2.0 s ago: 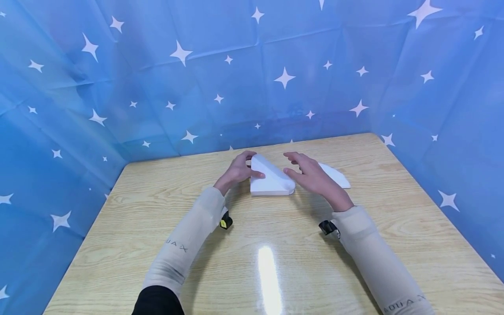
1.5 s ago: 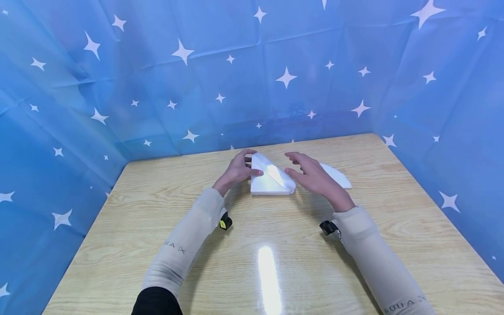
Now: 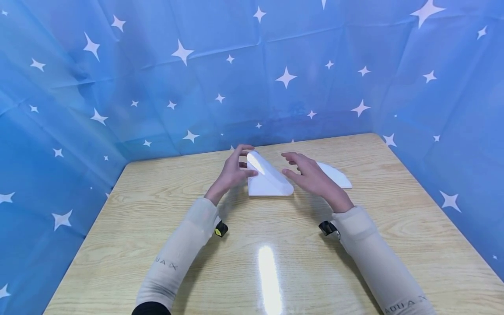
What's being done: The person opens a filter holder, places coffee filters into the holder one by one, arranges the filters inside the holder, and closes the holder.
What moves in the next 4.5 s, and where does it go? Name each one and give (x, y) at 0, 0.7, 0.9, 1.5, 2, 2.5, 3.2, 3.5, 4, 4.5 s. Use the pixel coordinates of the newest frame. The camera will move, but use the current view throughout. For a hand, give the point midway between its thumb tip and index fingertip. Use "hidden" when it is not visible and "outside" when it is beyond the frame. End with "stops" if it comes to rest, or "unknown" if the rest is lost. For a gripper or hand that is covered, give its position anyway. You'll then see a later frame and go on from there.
left hand: (262, 160) (261, 164) (261, 166) (263, 170) (264, 177) (265, 183) stops
right hand: (288, 162) (280, 163) (278, 164) (272, 164) (267, 165) (265, 169) (261, 173) (259, 173) stops

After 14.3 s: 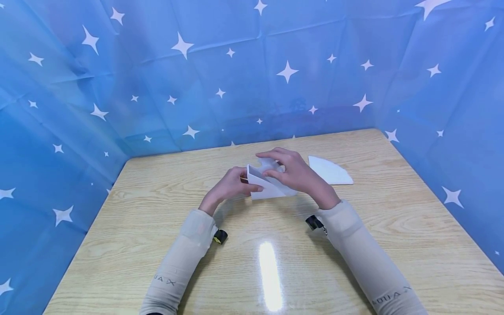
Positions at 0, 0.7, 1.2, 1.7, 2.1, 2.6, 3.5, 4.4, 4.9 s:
right hand: (266, 165) (267, 165) (268, 164) (269, 164) (270, 164) (271, 163) (273, 163) (276, 161) (277, 161)

